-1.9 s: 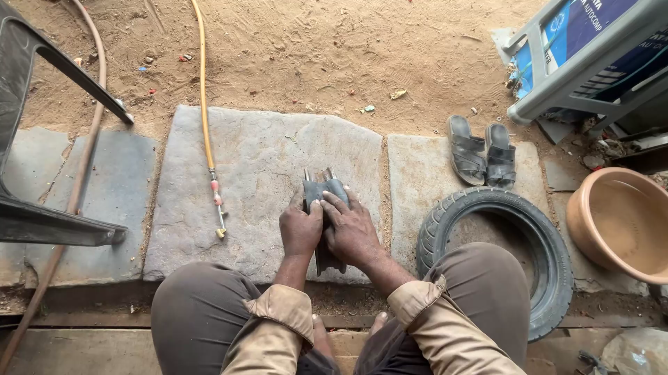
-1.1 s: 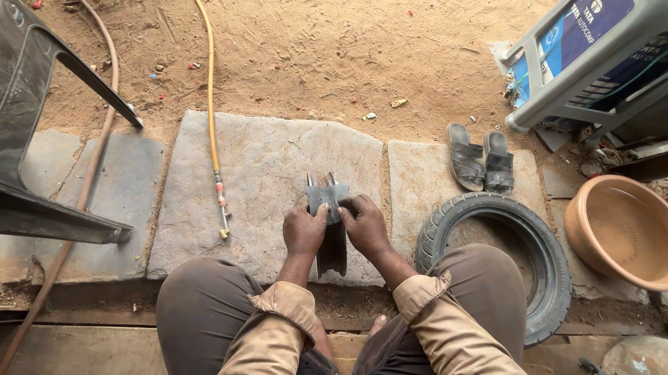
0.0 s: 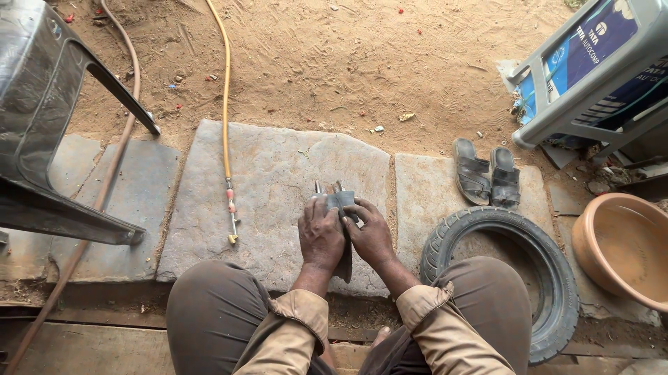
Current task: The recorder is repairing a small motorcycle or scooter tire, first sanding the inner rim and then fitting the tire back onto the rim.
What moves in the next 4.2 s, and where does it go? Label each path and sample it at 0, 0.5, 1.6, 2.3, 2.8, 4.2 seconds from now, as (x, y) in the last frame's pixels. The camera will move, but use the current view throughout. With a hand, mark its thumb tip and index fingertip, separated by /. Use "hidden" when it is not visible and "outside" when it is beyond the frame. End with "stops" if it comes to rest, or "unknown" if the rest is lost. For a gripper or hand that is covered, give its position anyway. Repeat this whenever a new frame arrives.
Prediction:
grey sandpaper piece: (336, 204) (333, 210) (327, 218) (330, 217) (332, 215) (326, 203)
left hand: (338, 217)/(334, 210) (330, 216)/(326, 212) (328, 220)/(324, 215) (330, 220)/(332, 220) (332, 218)/(332, 218) (309, 198)/(303, 201)
right hand: (345, 219)/(346, 209) (357, 211)/(360, 204) (343, 226)/(344, 230) (343, 228)/(344, 233) (345, 228)/(347, 232) (340, 243)/(344, 240)

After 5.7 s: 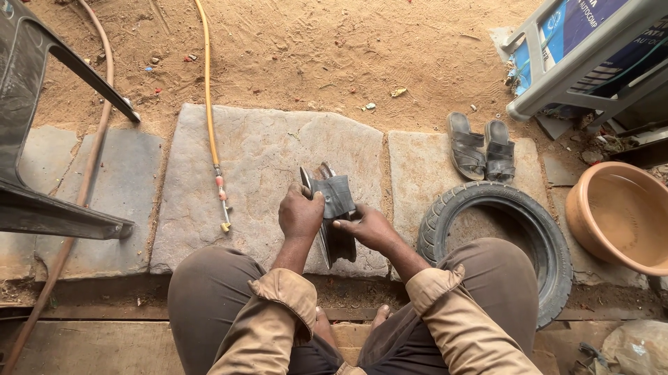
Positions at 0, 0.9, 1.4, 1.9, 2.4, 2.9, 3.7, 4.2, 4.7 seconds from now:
left hand: (318, 196)/(309, 199) (320, 195)/(323, 177) (328, 212)/(321, 185) (327, 211)/(319, 183) (330, 209)/(321, 183) (322, 200)/(319, 185) (325, 204)/(321, 186) (337, 200)/(330, 193) (335, 202)/(332, 191)
right hand: (337, 225)/(349, 214) (335, 230)/(330, 202) (340, 222)/(337, 191) (339, 226)/(329, 196) (345, 218)/(334, 194) (330, 221)/(333, 194) (332, 221)/(331, 201) (352, 197)/(350, 192) (348, 201)/(342, 201)

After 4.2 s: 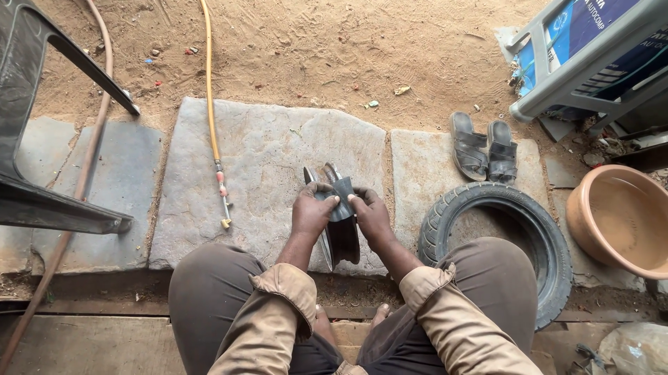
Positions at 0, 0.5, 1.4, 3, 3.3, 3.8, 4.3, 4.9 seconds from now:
small metal wheel rim: (336, 223) (338, 223) (335, 218) (201, 208) (261, 217) (315, 212) stops
grey sandpaper piece: (338, 199) (341, 200) (296, 173) hidden hidden hidden hidden hidden
metal tire lever: hidden hidden hidden hidden hidden hidden (586, 347) (541, 176)
left hand: (337, 199)/(330, 192) (334, 201)/(331, 189) (281, 174)/(266, 167) (251, 256)/(244, 253) (245, 208)/(245, 202) (312, 196)/(311, 195) (312, 200)/(313, 202) (278, 177)/(301, 181)
right hand: (351, 196)/(349, 191) (347, 200)/(341, 200) (342, 201)/(340, 206) (514, 229)/(514, 231) (587, 225)/(593, 223) unknown

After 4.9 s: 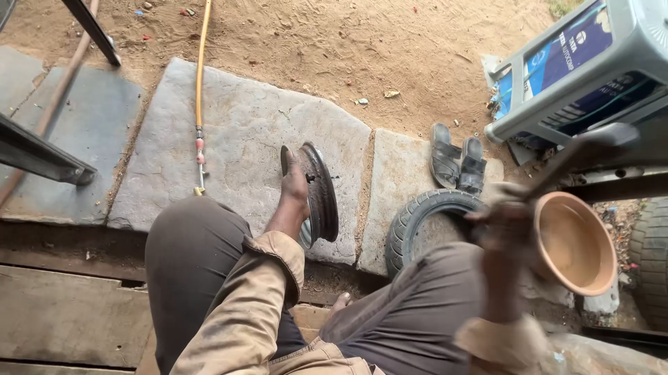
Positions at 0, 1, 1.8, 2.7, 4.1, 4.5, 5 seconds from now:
metal tire lever: (538, 187) (337, 224) (342, 219) (345, 219) (339, 223) (344, 218) (359, 223)
left hand: (287, 153)/(304, 163) (289, 157)/(312, 170) (296, 154)/(315, 172) (294, 150)/(317, 178) (295, 154)/(315, 176) (295, 155)/(316, 176) (323, 174)/(327, 174)
right hand: (495, 210)/(494, 202) (334, 231)/(342, 214) (338, 226)/(347, 210) (339, 225)/(346, 213) (336, 227)/(343, 218) (340, 225)/(346, 219) (353, 218)/(355, 212)

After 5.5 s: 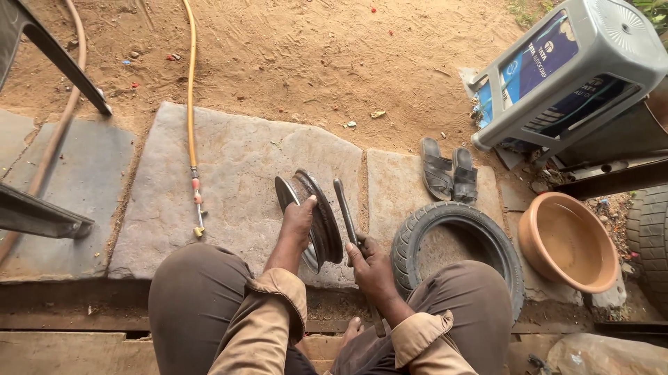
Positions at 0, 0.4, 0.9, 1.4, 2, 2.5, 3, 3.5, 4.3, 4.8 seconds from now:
grey sandpaper piece: hidden hidden hidden hidden hidden hidden hidden (241, 185) (318, 192) (322, 199)
metal tire lever: (357, 250) (349, 245) (331, 247) (333, 239) (334, 245) (342, 245) (350, 249) (344, 242) stops
left hand: (314, 198)/(319, 199) (289, 185)/(310, 193) (286, 185)/(313, 193) (287, 187)/(315, 195) (286, 188)/(314, 197) (291, 187)/(315, 196) (293, 181)/(308, 193) (268, 194)/(266, 189) (302, 193)/(300, 192) (308, 197)/(303, 192)
right hand: (349, 245)/(351, 234) (342, 252)/(347, 223) (329, 257)/(327, 230) (333, 255)/(332, 228) (330, 258)/(331, 230) (337, 251)/(342, 228) (335, 234)/(336, 239) stops

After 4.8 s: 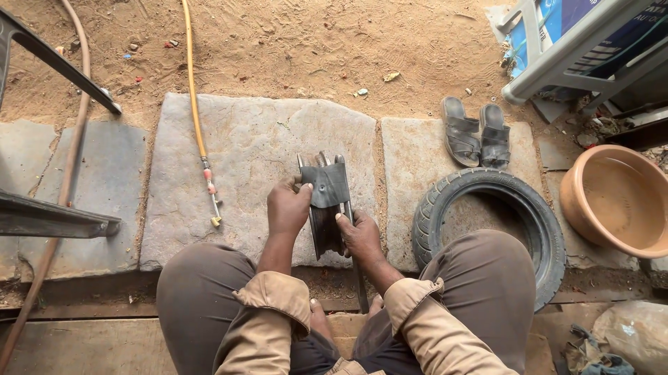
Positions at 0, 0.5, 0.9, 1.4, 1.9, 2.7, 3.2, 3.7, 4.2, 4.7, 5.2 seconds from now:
left hand: (309, 184)/(304, 180) (308, 187)/(297, 172) (318, 199)/(317, 177) (320, 208)/(317, 185) (317, 193)/(298, 178) (303, 184)/(298, 184) (308, 188)/(294, 181) (320, 202)/(317, 191) (333, 216)/(317, 182) (322, 212)/(318, 181) (329, 217)/(318, 181)
right hand: (339, 215)/(339, 222) (339, 215)/(340, 224) (339, 215)/(339, 222) (339, 215)/(339, 221) (338, 215)/(340, 223) (339, 214)/(340, 223) (337, 215)/(339, 224) (337, 215)/(337, 224) (338, 211)/(337, 224) (349, 210)/(347, 220) (339, 223)/(343, 195)

